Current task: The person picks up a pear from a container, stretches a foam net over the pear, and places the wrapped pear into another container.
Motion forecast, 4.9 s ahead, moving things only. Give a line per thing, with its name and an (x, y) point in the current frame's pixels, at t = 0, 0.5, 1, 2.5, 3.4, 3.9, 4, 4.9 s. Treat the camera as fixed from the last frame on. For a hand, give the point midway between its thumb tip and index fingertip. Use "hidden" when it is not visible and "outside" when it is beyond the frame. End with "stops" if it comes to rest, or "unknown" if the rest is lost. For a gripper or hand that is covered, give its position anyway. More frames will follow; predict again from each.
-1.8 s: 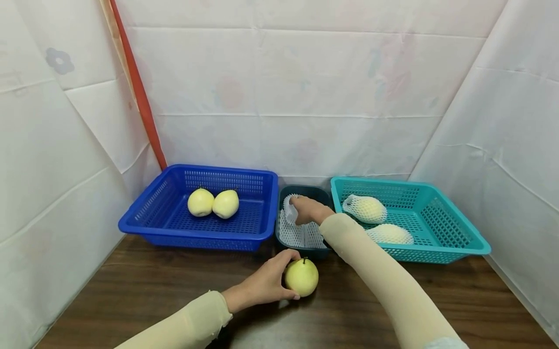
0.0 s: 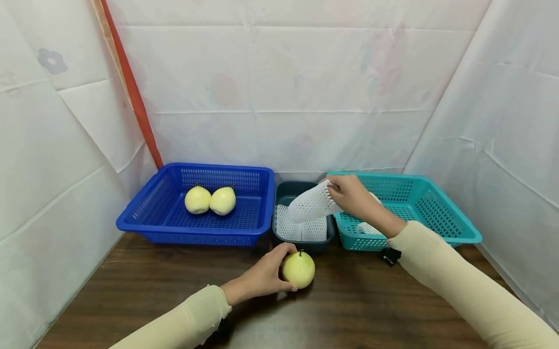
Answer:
white foam net: (313, 204) (322, 221) (332, 230) (304, 235) (303, 246) (298, 240) (296, 236) (297, 261)
left hand: (290, 272) (290, 271) (289, 261) (279, 220) (291, 226) (289, 231) (289, 230) (282, 245)
right hand: (321, 190) (327, 203) (335, 211) (305, 221) (298, 226) (303, 224) (304, 221) (297, 245)

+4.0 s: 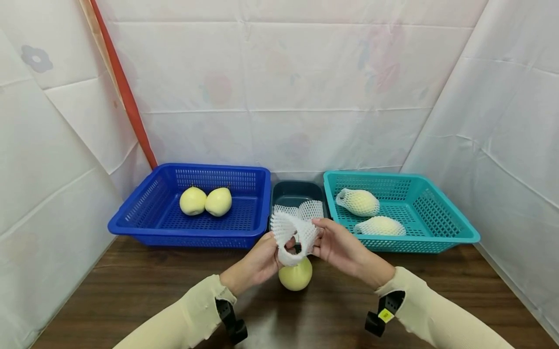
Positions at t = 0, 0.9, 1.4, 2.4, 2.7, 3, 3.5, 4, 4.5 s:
yellow pear: (295, 274) (295, 274) (295, 274) (296, 273) (293, 273) (291, 269) (294, 262) (292, 258) (299, 259)
white foam net: (293, 238) (295, 263) (295, 266) (295, 270) (293, 271) (290, 267) (294, 261) (291, 258) (298, 258)
left hand: (286, 232) (279, 247) (278, 254) (274, 261) (272, 261) (272, 257) (280, 256) (283, 251) (289, 254)
right hand: (302, 223) (295, 246) (297, 253) (299, 259) (297, 261) (294, 258) stops

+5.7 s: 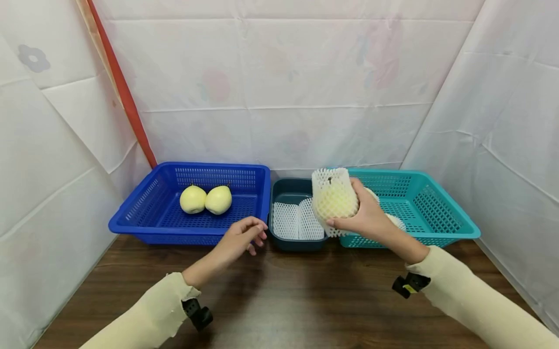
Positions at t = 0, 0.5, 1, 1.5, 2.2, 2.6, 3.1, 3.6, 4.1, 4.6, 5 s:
yellow pear: (335, 202) (375, 170) (395, 173) (397, 179) (392, 192) (392, 204) (402, 205) stops
white foam net: (335, 201) (374, 169) (393, 172) (394, 178) (388, 191) (387, 203) (398, 203) stops
left hand: (256, 228) (239, 226) (235, 234) stops
right hand: (325, 200) (364, 172) (385, 177) (394, 183) (392, 194) (392, 204) (397, 197) (368, 194) (335, 225) (334, 238) (335, 239)

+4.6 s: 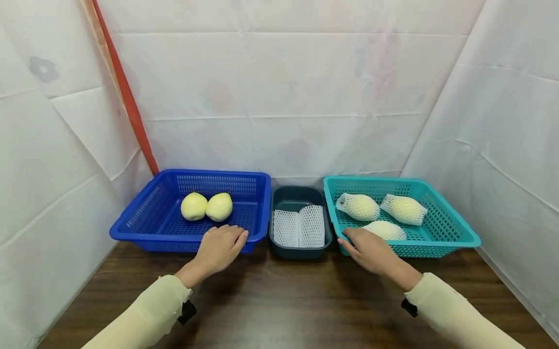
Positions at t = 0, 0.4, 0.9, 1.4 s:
left hand: (235, 242) (236, 241) (234, 208) (224, 177)

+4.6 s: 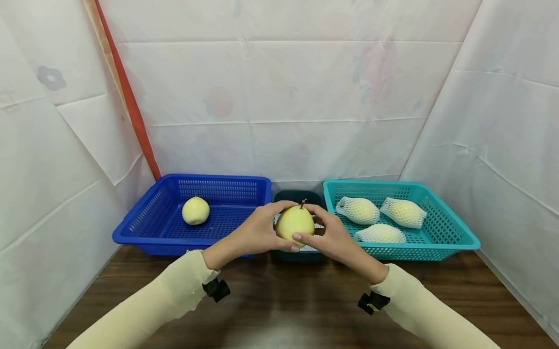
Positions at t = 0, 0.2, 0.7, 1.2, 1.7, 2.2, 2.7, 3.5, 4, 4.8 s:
yellow pear: hidden (298, 234) (299, 257) (298, 272) (299, 280) stops

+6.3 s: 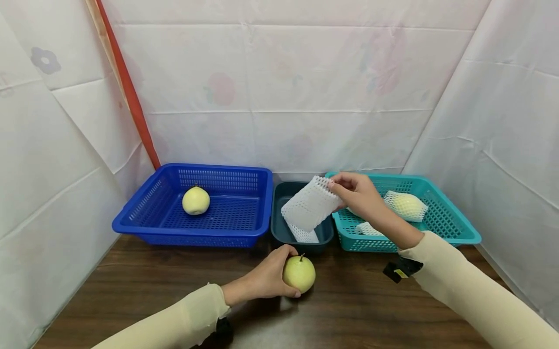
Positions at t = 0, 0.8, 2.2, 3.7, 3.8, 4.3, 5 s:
white foam net: (310, 205) (314, 213) (308, 239) (300, 258) (300, 258) (299, 265) (298, 274)
left hand: (292, 275) (280, 227) (291, 223) (283, 247) (283, 249) (282, 254) (276, 265)
right hand: (320, 187) (329, 195) unknown

